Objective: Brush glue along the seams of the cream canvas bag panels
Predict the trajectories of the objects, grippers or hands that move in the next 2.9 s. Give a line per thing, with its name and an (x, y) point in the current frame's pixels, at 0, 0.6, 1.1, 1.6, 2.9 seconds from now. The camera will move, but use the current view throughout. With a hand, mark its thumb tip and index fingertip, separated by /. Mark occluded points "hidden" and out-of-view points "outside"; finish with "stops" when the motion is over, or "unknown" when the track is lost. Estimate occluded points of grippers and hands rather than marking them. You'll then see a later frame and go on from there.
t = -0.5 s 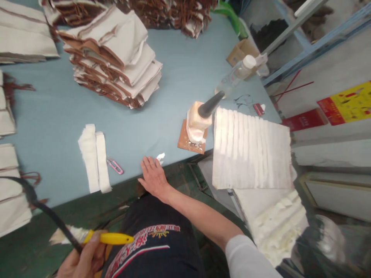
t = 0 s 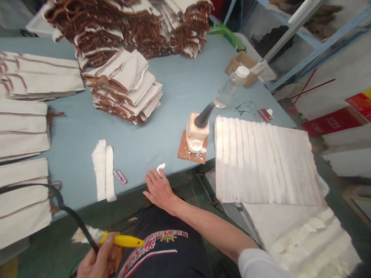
yellow-handled glue brush: hidden (106, 237) (123, 223) (122, 220) (77, 228)
right hand: (142, 191)/(144, 175) (139, 201)/(137, 195) (132, 236)/(130, 218) (121, 231)/(122, 225) (56, 260)/(68, 252)

